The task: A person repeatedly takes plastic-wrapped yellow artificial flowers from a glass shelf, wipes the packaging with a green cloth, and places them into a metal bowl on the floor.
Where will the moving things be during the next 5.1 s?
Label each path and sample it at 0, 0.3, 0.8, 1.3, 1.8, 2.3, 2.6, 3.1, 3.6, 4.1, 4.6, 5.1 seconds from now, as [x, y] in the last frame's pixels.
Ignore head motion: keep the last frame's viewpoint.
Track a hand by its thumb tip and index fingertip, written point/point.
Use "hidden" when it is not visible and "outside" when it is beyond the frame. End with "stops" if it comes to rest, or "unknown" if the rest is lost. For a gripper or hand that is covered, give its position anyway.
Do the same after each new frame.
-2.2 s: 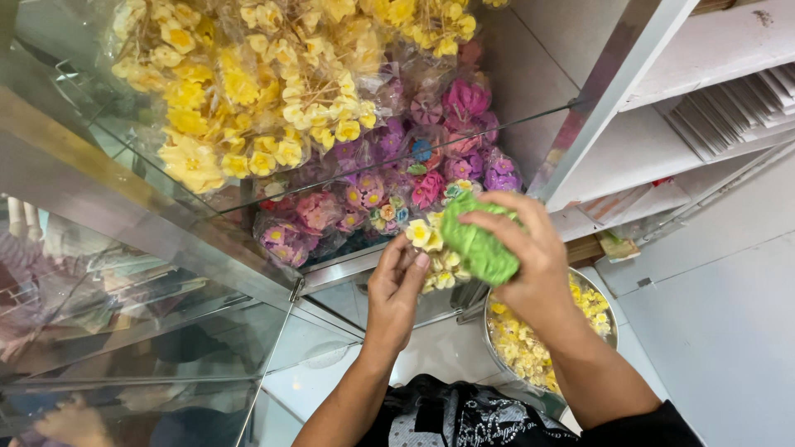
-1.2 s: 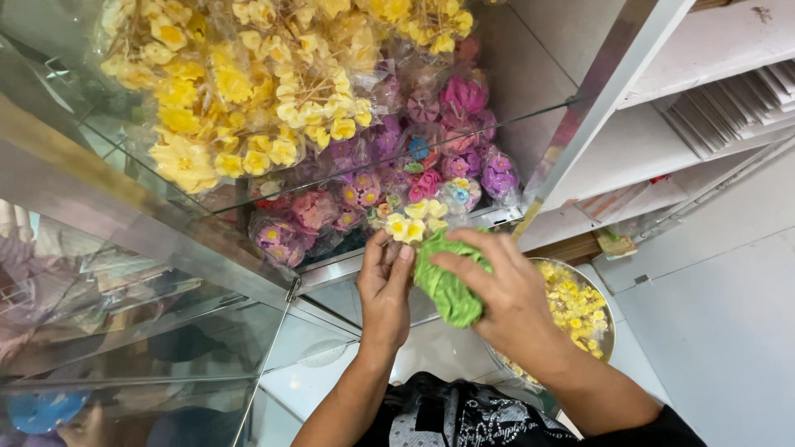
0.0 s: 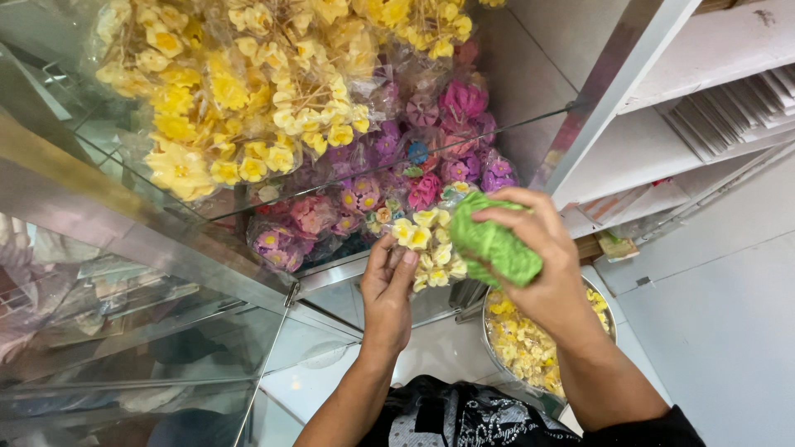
green cloth: [493, 240] [489, 223] [497, 219] [505, 214] [484, 242] [479, 256] [463, 290] [469, 281] [460, 293] [475, 285] [527, 231] [501, 275]
wrapped pale yellow flower bunch: [429, 247] [434, 253] [437, 253] [443, 259] [433, 249] [428, 243] [426, 233] [424, 240] [427, 239] [426, 245] [430, 262] [446, 269]
left hand: [408, 263]/[402, 239] [410, 267]/[405, 244] [414, 266]/[409, 241] [419, 270]/[416, 247] [413, 262]/[407, 238] [412, 260]/[405, 238] [410, 259]/[402, 236] [416, 263]/[408, 240] [415, 266]/[409, 242] [415, 267]/[407, 243] [396, 265]/[384, 233] [416, 259]/[407, 231]
right hand: [478, 259]/[473, 220] [477, 241]/[471, 210] [487, 235]/[478, 201] [493, 233]/[479, 198] [484, 263]/[463, 235] [486, 279]/[458, 251] [463, 310]/[436, 282] [462, 302]/[443, 272] [453, 314]/[437, 290] [468, 308]/[446, 281] [505, 234]/[516, 199] [474, 280]/[477, 247]

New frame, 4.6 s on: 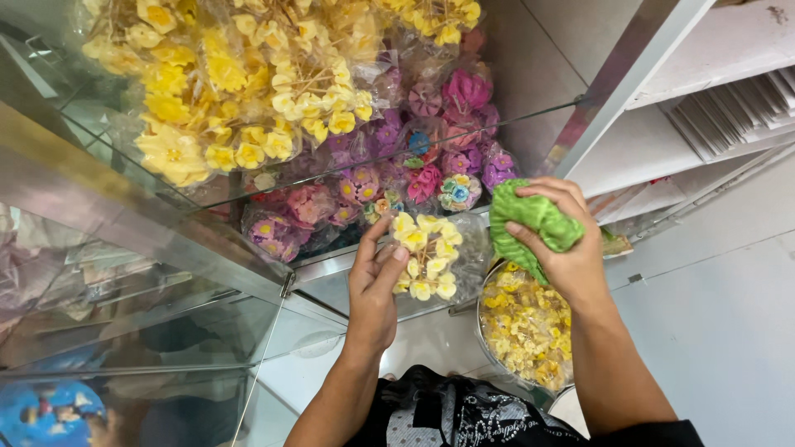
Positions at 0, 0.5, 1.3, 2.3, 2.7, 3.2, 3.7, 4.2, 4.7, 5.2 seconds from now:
green cloth: [532, 226] [502, 270] [472, 266] [497, 247] [479, 216] [473, 217] [472, 213] [453, 227] [450, 266] [453, 280]
wrapped pale yellow flower bunch: [430, 255] [447, 263] [429, 234] [432, 236] [430, 240] [429, 244] [428, 240] [420, 247] [411, 219] [409, 219]
left hand: [396, 257]/[384, 224] [416, 251]/[408, 223] [431, 265]/[414, 221] [424, 260]/[404, 211] [410, 266]/[395, 227] [422, 264]/[403, 221] [417, 265]/[396, 225] [427, 262]/[404, 223] [413, 249]/[384, 214] [410, 250]/[377, 216]
right hand: [509, 229]/[521, 193] [475, 274]/[478, 241] [460, 284]/[458, 251] [479, 265]/[480, 221] [472, 238]/[465, 199] [475, 241]/[460, 200] [469, 235]/[456, 191] [456, 253]/[433, 207] [449, 292]/[426, 249] [461, 302]/[428, 267]

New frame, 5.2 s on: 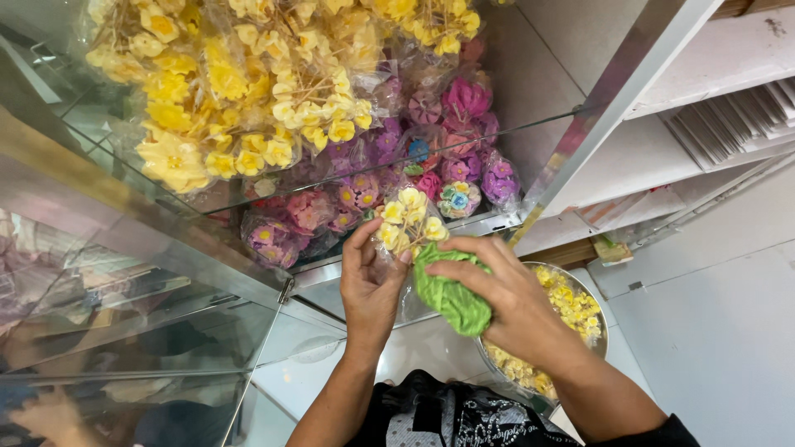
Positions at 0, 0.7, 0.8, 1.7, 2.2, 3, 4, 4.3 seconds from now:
green cloth: [452, 288] [457, 286] [453, 293] [476, 249] [476, 236] [475, 237] [491, 198] [424, 74]
wrapped pale yellow flower bunch: [409, 226] [414, 227] [413, 227] [432, 246] [440, 261] [445, 264] [382, 148] [271, 12]
left hand: [409, 257]/[377, 222] [414, 259]/[382, 225] [414, 260]/[381, 226] [433, 274]/[411, 234] [447, 276]/[429, 232] [453, 274]/[443, 234] [377, 189]/[335, 130] [268, 36]/outside
right hand: [459, 310]/[427, 275] [462, 305]/[431, 274] [458, 312]/[423, 284] [479, 264]/[458, 228] [473, 259]/[455, 221] [464, 265]/[459, 219] [460, 224]/[462, 161] [367, 108]/[377, 15]

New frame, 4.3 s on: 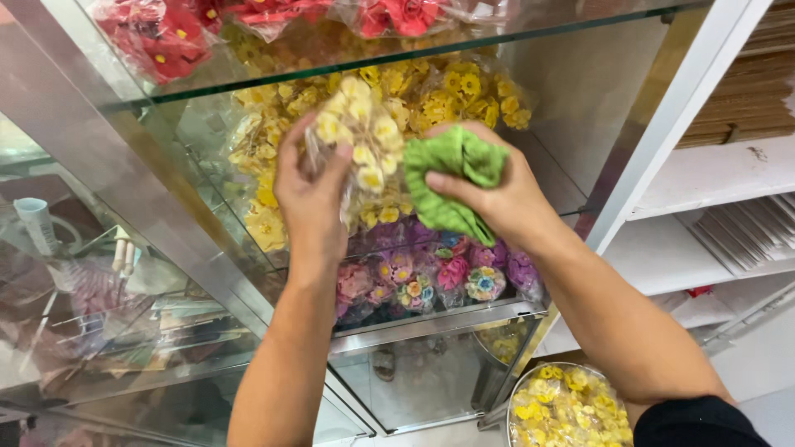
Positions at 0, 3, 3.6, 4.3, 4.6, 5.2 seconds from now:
green cloth: [452, 178] [449, 142] [714, 362] outside outside outside
right hand: [412, 197]/[423, 142] [439, 121]/[452, 103] [690, 368]/[697, 323] outside outside outside

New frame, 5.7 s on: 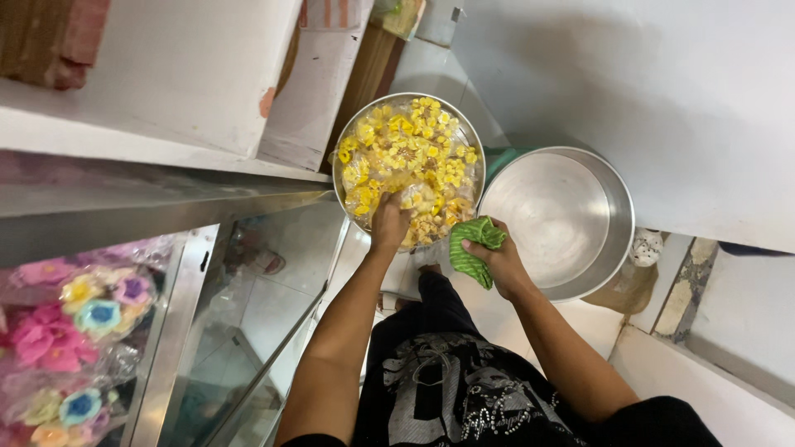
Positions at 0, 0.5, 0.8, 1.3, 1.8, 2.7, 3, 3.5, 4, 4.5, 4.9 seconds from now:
green cloth: [473, 248] [422, 240] [351, 330] outside outside outside outside outside outside outside outside
wrapped creamy yellow flower bunch: [416, 200] [381, 244] [325, 294] [270, 422] outside outside outside outside outside outside outside
left hand: [415, 216]/[405, 195] [396, 267]/[379, 253] [355, 327]/[326, 295] outside/[242, 417] outside outside outside outside outside outside outside
right hand: [459, 247]/[477, 226] [412, 253]/[422, 216] [352, 349]/[336, 304] outside outside outside outside outside outside outside unknown

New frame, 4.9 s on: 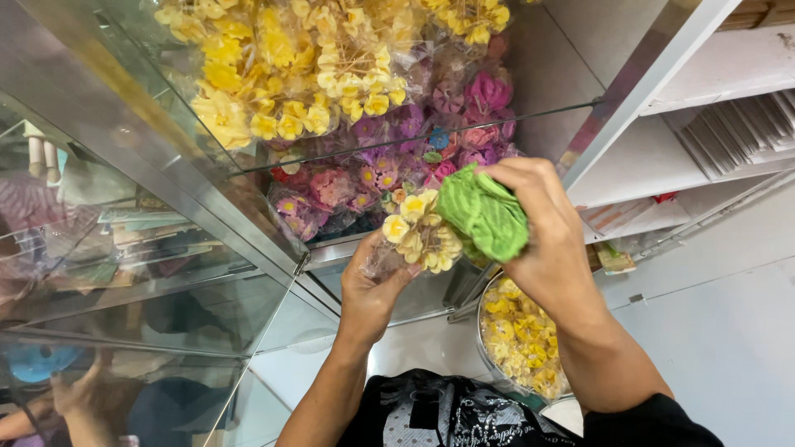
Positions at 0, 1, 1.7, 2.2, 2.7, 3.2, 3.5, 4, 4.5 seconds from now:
green cloth: [482, 214] [450, 263] [492, 251] [459, 276] [457, 253] [474, 228] [449, 263] [455, 280] [456, 265]
wrapped creamy yellow flower bunch: [417, 232] [411, 214] [426, 234] [426, 226] [422, 238] [435, 253] [419, 221] stops
left hand: [417, 274]/[394, 233] [421, 265]/[396, 226] [433, 274]/[413, 232] [434, 276]/[415, 232] [440, 282]/[424, 239] [438, 283]/[422, 241] [431, 270]/[409, 230] stops
right hand: [471, 229]/[480, 177] [452, 277]/[443, 229] [481, 271]/[481, 218] [462, 290]/[449, 244] [455, 266]/[451, 218] [466, 247]/[467, 201] [452, 278]/[445, 234] [457, 292]/[446, 249] [456, 279]/[449, 233]

